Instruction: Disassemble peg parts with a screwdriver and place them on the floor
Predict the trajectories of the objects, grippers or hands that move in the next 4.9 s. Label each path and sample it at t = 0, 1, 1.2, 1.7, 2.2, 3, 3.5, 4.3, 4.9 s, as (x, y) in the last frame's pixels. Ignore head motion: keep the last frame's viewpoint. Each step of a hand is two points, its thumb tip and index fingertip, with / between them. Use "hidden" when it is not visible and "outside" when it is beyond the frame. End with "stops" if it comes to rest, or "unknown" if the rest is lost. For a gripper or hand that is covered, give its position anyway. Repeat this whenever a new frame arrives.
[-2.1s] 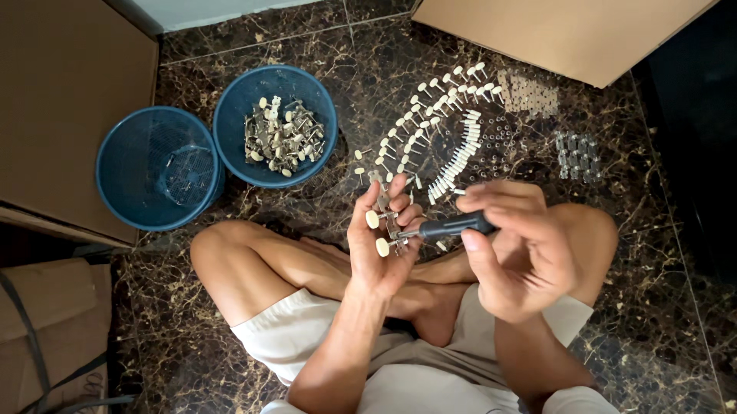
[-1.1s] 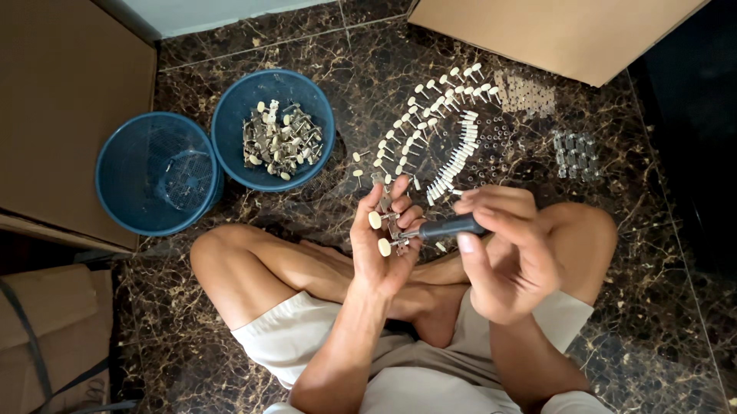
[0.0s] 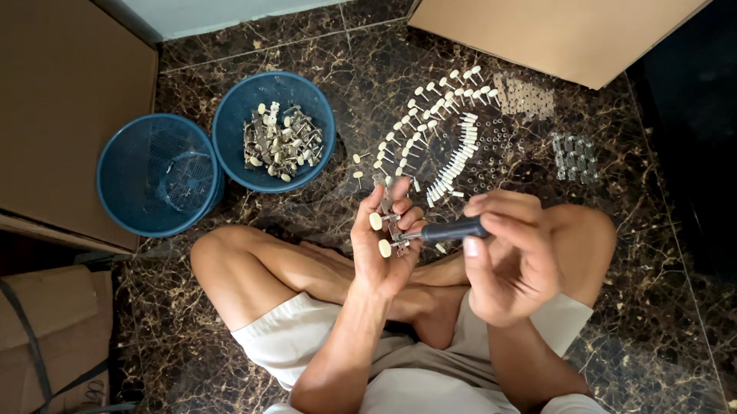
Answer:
left hand: (380, 185)/(407, 177) (381, 186)/(409, 177) (381, 185)/(409, 177) (382, 186)/(409, 178) (382, 186)/(409, 180) (368, 191)/(401, 179) (367, 189)/(397, 176) (397, 206)/(413, 193) (387, 197)/(411, 185)
right hand: (467, 236)/(482, 220) (459, 237)/(489, 223) (470, 238)/(481, 220) (461, 234)/(482, 218) (460, 237)/(470, 216) (403, 211)/(408, 190) (422, 223)/(430, 216) (402, 243)/(405, 241) (403, 245)/(403, 237)

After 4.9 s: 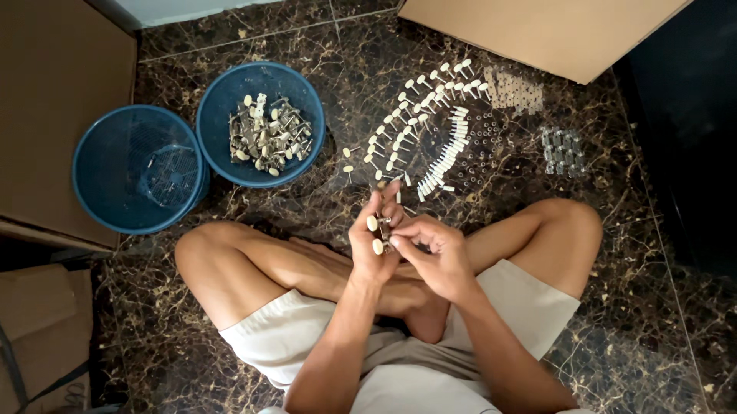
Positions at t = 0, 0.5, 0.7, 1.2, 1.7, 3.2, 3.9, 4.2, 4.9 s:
metal tuner plate with two cream pegs: (381, 222) (383, 221) (385, 223) (386, 225) (398, 222) stops
left hand: (375, 192)/(398, 180) (375, 191)/(400, 175) (380, 192)/(404, 176) (381, 195)/(404, 174) (398, 199)/(411, 180) (395, 196)/(420, 178) (399, 196)/(423, 181) (398, 195)/(422, 180) (395, 190)/(424, 176)
right hand: (391, 241)/(391, 232) (397, 238)/(401, 226) (397, 236)/(402, 224) (398, 248)/(400, 229) (402, 241)/(402, 228) (407, 242)/(408, 233) (405, 250)/(411, 234) (405, 250)/(411, 236) (410, 249)/(407, 243)

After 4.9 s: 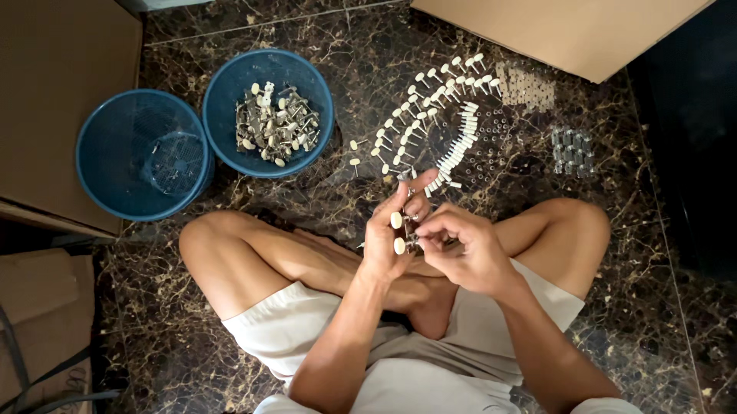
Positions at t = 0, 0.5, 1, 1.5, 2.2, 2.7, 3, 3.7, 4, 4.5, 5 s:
black-handled screwdriver: hidden hidden hidden hidden (524, 225) (514, 227) (507, 259) (496, 255) (495, 252) (490, 241) (486, 259)
metal tuner plate with two cream pegs: (405, 217) (409, 224) (386, 216) (382, 226) (389, 232) (391, 236) (402, 228) (408, 225) stops
left hand: (404, 184)/(434, 171) (411, 193)/(433, 175) (372, 179)/(407, 161) (360, 186)/(402, 158) (361, 184)/(400, 152) (374, 194)/(409, 160) (388, 184)/(433, 162) (390, 179)/(440, 158) stops
right hand: (417, 244)/(415, 238) (417, 244)/(419, 236) (416, 227)/(425, 220) (367, 207)/(379, 185) (554, 230)/(618, 199) (543, 232)/(602, 199) (550, 276)/(589, 246) (519, 274)/(573, 243) (548, 279)/(572, 241) (527, 250)/(594, 221) (521, 285)/(540, 241)

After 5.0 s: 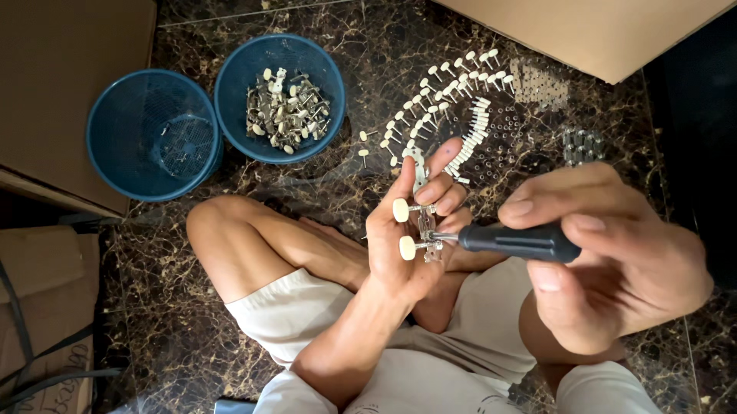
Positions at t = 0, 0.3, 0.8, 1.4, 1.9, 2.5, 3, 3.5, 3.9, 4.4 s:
black-handled screwdriver: (504, 240) (528, 252) hidden hidden hidden hidden (397, 224) stops
metal tuner plate with two cream pegs: (423, 208) (423, 211) (409, 207) (404, 208) (405, 211) (403, 217) (380, 212) (355, 196) (393, 200) (342, 196)
left hand: (407, 163)/(458, 144) (411, 165)/(460, 151) (393, 163)/(443, 144) (382, 168)/(430, 142) (388, 175)/(427, 146) (394, 183)/(413, 155) (367, 174)/(389, 149) (331, 164)/(364, 136) (375, 169)/(411, 157) (315, 170)/(347, 158)
right hand: (543, 264)/(568, 217) (581, 267)/(625, 240) (510, 162)/(519, 150) (457, 201)/(467, 198) (421, 234)/(426, 231) (420, 232)/(426, 229) (512, 174)/(519, 173) (504, 174)/(511, 172) (415, 197)/(394, 199) (461, 199)/(452, 176)

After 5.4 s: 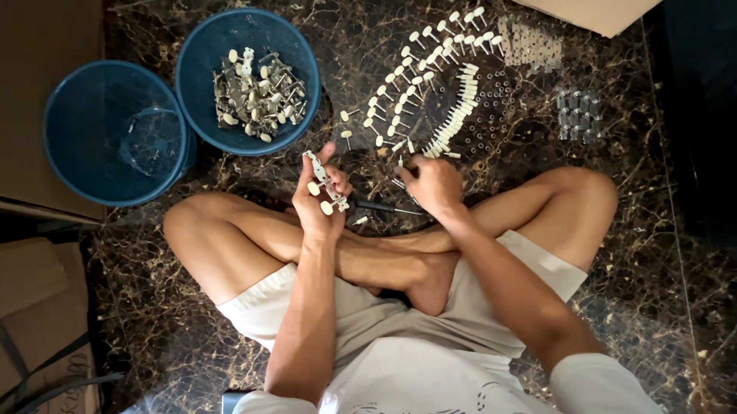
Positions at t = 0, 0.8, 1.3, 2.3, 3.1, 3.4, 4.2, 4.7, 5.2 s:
white tuner roller post: (436, 213) (436, 213) (432, 207) (439, 175) hidden hidden hidden hidden (434, 164)
white tuner roller post: (398, 145) (398, 145) (398, 145) (398, 145) (398, 155) (433, 169) hidden hidden hidden
right hand: (398, 174)/(410, 172) (426, 176)/(433, 172) (431, 213)/(435, 206) (440, 180)/(444, 168) (398, 161)/(400, 154) (431, 170)/(435, 166) (399, 137)/(403, 133) (390, 132)/(394, 130) (348, 149)/(355, 149)

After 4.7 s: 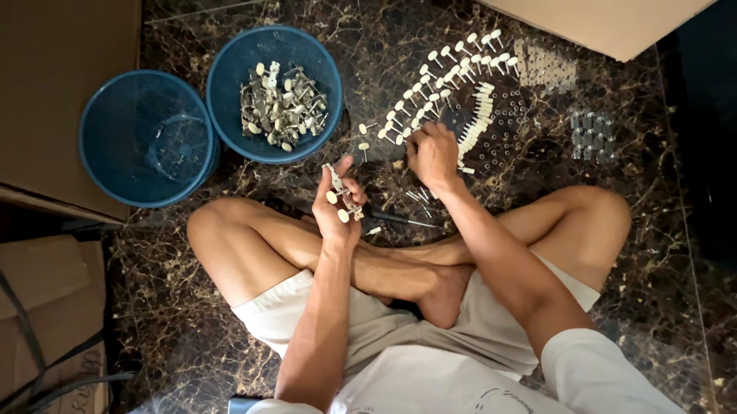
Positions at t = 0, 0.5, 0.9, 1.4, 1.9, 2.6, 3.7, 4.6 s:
metal tuner plate with two cream pegs: (343, 193) (343, 193) (345, 193) (351, 198) (385, 225) (399, 210) (404, 179) (396, 183)
left hand: (324, 168)/(350, 157) (324, 168)/(350, 158) (328, 167)/(352, 157) (334, 168)/(362, 159) (382, 192)/(390, 195) (388, 202)/(406, 183) (402, 181)/(416, 159) (386, 172)/(407, 197)
right hand: (407, 146)/(412, 144) (366, 161)/(373, 161) (366, 130)/(371, 128) (378, 162)/(383, 159) (389, 224)/(393, 217) (404, 216)/(409, 208) (410, 193)/(417, 178) (401, 195)/(402, 175)

